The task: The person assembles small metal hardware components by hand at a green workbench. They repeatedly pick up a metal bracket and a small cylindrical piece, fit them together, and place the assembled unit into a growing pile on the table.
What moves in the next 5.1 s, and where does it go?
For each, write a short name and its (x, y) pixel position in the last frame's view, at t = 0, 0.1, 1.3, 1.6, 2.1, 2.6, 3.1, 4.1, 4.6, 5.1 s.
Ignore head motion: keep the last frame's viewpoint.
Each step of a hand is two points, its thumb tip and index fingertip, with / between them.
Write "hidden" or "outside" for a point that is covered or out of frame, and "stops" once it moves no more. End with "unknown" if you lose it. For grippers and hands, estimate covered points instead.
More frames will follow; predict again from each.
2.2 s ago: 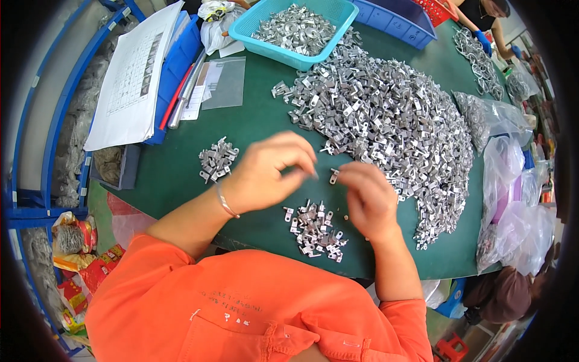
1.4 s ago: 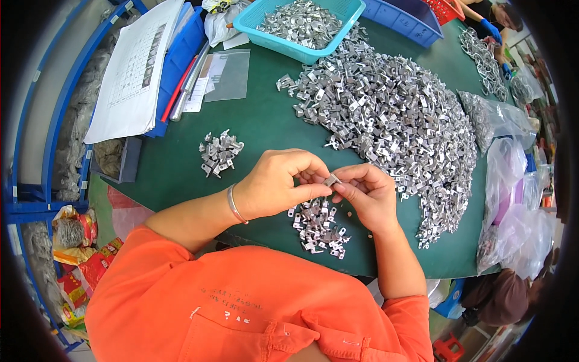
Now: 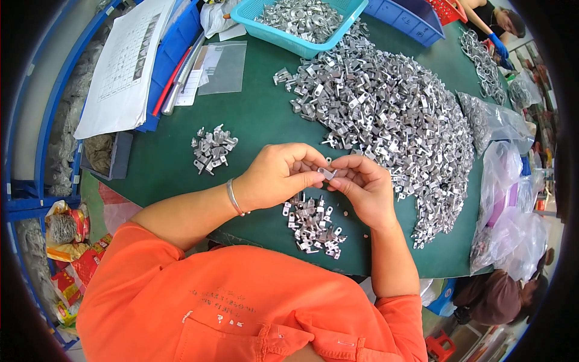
small metal bracket: (327, 173) (327, 178) (233, 117) hidden hidden hidden hidden hidden hidden hidden
small metal bracket: (328, 160) (328, 160) (301, 151) hidden hidden hidden hidden hidden hidden hidden
small metal bracket: hidden hidden hidden (345, 144) (334, 170) (307, 204) hidden hidden hidden hidden
small metal bracket: hidden hidden hidden hidden hidden (336, 143) (321, 176) hidden hidden hidden
small metal bracket: hidden hidden hidden hidden hidden hidden hidden hidden (322, 174) (305, 202)
left hand: (319, 177)/(323, 167) (318, 177)/(322, 169) (284, 152)/(288, 149) (222, 108)/(228, 107) (314, 174)/(322, 159) (301, 200)/(305, 201) (314, 172)/(316, 166) (307, 198)/(308, 188) (313, 174)/(315, 158) (300, 201)/(302, 196)
right hand: (332, 181)/(332, 165) (333, 181)/(331, 169) (334, 178)/(331, 169) (351, 150)/(350, 141) (336, 177)/(330, 168) (348, 156)/(343, 148) (320, 182)/(331, 165) (336, 159)/(336, 154) (331, 173)/(339, 170) (337, 153)/(333, 139)

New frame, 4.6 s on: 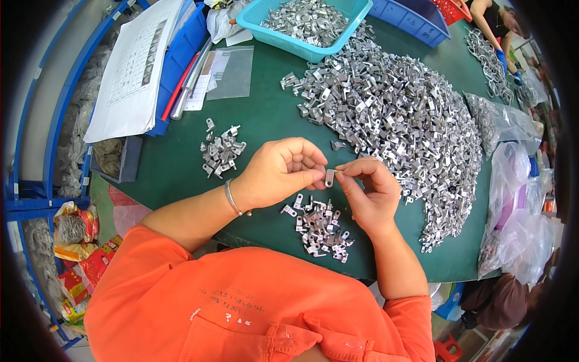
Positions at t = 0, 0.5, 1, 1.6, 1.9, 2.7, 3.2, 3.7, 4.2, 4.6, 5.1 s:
small metal bracket: (329, 177) (313, 205) hidden hidden hidden hidden hidden hidden hidden hidden hidden
small metal bracket: (337, 145) (335, 142) (330, 180) (323, 202) hidden hidden hidden hidden hidden hidden hidden
small metal bracket: hidden hidden hidden (373, 156) (343, 175) (320, 202) hidden hidden hidden hidden hidden
small metal bracket: hidden hidden hidden hidden hidden (357, 170) (335, 186) (341, 182) hidden hidden hidden
small metal bracket: hidden hidden hidden hidden hidden hidden hidden hidden (388, 149) (384, 149) (356, 167)
left hand: (320, 178)/(323, 162) (308, 205)/(310, 199) (324, 184)/(329, 171) (313, 203)/(318, 197) (324, 199)/(330, 175) (310, 198)/(319, 198) (324, 197)/(328, 180) (300, 163)/(307, 161) (362, 204)/(374, 190) (353, 183)/(355, 177) (268, 151)/(269, 139)
right hand: (339, 177)/(346, 174) (345, 156)/(340, 142) (332, 185)/(346, 168) (379, 161)/(379, 154) (351, 173)/(350, 164) (370, 175)/(366, 171) (341, 189)/(351, 187) (365, 170)/(371, 167) (390, 148)/(391, 147) (388, 155)/(392, 144) (360, 175)/(363, 168)

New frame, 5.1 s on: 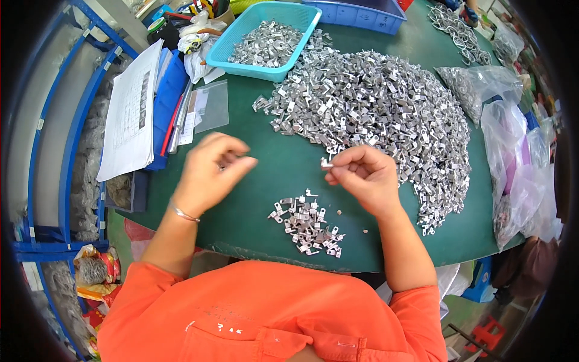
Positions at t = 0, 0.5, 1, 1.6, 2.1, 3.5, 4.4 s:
small metal bracket: (327, 164) (295, 169) (292, 159) (283, 151) (282, 145) (299, 168) (313, 179)
left hand: (248, 167)/(247, 157) (289, 167)/(291, 162) (286, 158)/(286, 151) (277, 148)/(280, 143) (277, 143)/(280, 137) (293, 166)/(294, 160) (312, 186)/(311, 161)
right hand: (333, 171)/(333, 163) (415, 263)/(421, 254) (348, 326)/(373, 316) (358, 325)/(375, 314) (350, 323)/(375, 313) (335, 344)/(344, 332) (320, 184)/(323, 177)

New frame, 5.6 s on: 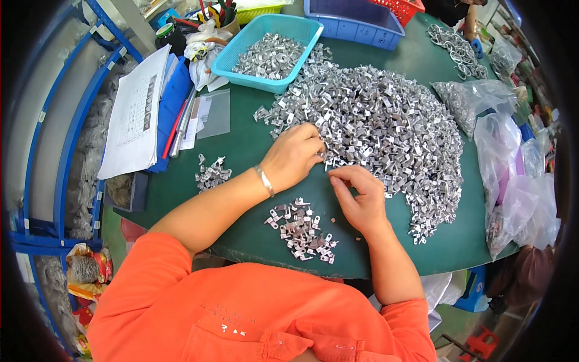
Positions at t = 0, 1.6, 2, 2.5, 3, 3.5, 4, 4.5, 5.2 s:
small metal bracket: hidden (313, 180) (294, 229) hidden hidden hidden hidden hidden hidden
small metal bracket: hidden hidden hidden (315, 174) (299, 220) hidden hidden hidden hidden
small metal bracket: hidden hidden hidden hidden hidden (360, 184) (347, 200) hidden hidden
small metal bracket: hidden hidden hidden hidden hidden hidden (319, 210) (236, 171) hidden
left hand: (318, 158)/(319, 149) (307, 183)/(306, 174) (295, 185)/(301, 181) (310, 170)/(311, 168) (285, 213)/(294, 214) (309, 231)/(319, 210) (315, 215)/(320, 196) (233, 175)/(234, 170) (248, 175)/(250, 167)
right hand: (334, 180)/(333, 174) (314, 188)/(320, 173) (305, 225)/(302, 219) (317, 182)/(321, 169) (312, 227)/(307, 223) (362, 189)/(367, 180) (347, 206)/(357, 193) (362, 217)/(360, 215) (363, 193)/(366, 186)

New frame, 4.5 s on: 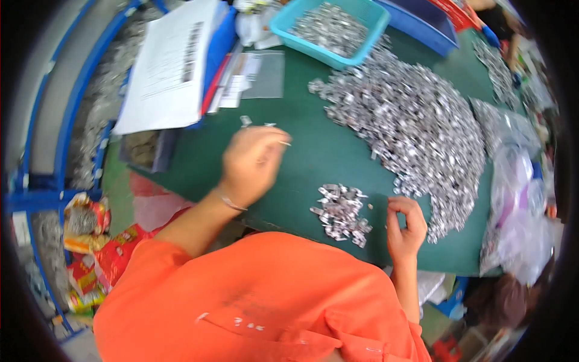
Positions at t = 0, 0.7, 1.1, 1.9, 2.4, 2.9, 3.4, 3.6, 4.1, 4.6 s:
small metal bracket: hidden (396, 191) (378, 192) hidden hidden hidden hidden hidden hidden hidden
small metal bracket: hidden hidden hidden (388, 179) (354, 189) hidden hidden hidden hidden hidden
small metal bracket: hidden hidden hidden hidden hidden (374, 185) (379, 193) (329, 145) hidden hidden
small metal bracket: hidden hidden hidden hidden hidden hidden hidden (386, 167) (378, 186) (354, 188)
left hand: (280, 147)/(283, 142) (299, 149)/(304, 142) (372, 201)/(373, 193) (346, 188)/(357, 183) (347, 186)/(350, 178) (369, 187)/(372, 178) (368, 198)/(378, 187) (320, 146)/(324, 138) (300, 134)/(305, 130) (352, 182)/(353, 181)
right hand: (392, 207)/(393, 206) (398, 185)/(402, 179) (380, 200)/(383, 191) (392, 185)/(397, 180) (365, 196)/(364, 190) (384, 185)/(388, 177) (375, 198)/(386, 199) (386, 181)/(391, 175) (390, 184)/(378, 187) (378, 178)/(381, 173)

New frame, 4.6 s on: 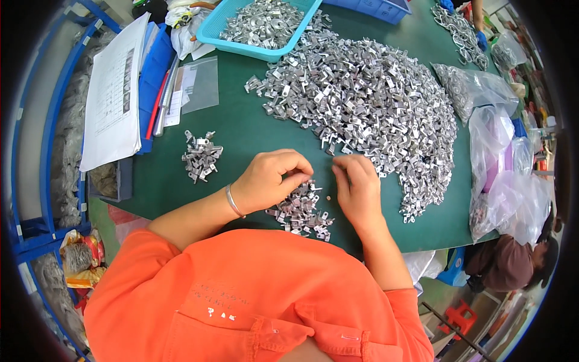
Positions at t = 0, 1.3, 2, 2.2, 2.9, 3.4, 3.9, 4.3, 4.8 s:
small metal bracket: (331, 154) (212, 134) hidden hidden hidden hidden hidden hidden hidden
small metal bracket: hidden (343, 151) (326, 182) (323, 187) hidden hidden hidden hidden hidden
small metal bracket: hidden hidden hidden hidden (353, 148) (336, 178) (304, 182) hidden hidden
small metal bracket: hidden hidden hidden hidden hidden hidden (360, 109) (341, 148) (310, 189)
left hand: (306, 177)/(307, 175) (210, 140)/(209, 137) (315, 192)/(319, 176) (316, 194)/(319, 183) (230, 141)/(229, 136) (330, 180)/(331, 175) (294, 187)/(299, 186) (312, 164)/(320, 158) (296, 186)/(305, 188)
right hand: (336, 167)/(337, 161) (348, 157)/(348, 149) (328, 186)/(336, 182) (330, 192)/(334, 187) (353, 154)/(359, 148) (336, 184)/(342, 177) (365, 113)/(365, 106) (347, 153)/(352, 147) (348, 149)/(350, 144)

